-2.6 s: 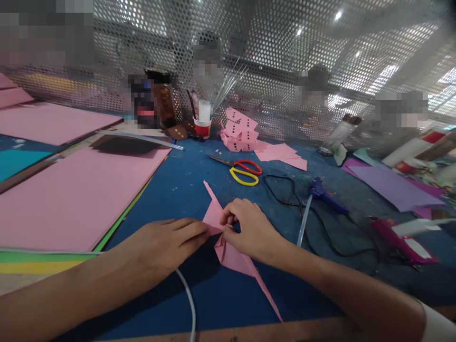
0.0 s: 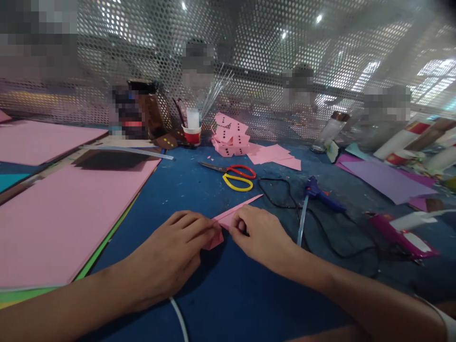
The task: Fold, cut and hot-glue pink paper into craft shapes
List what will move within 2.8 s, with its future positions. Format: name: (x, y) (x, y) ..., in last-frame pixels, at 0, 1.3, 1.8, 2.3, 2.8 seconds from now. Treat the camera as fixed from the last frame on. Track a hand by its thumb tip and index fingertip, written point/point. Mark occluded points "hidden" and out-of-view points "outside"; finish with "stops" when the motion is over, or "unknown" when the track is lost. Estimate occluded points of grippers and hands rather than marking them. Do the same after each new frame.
right hand: (236, 226)/(238, 232) (236, 227)/(237, 230) (232, 232)/(224, 230) (232, 231)/(222, 228) (241, 235)/(236, 238)

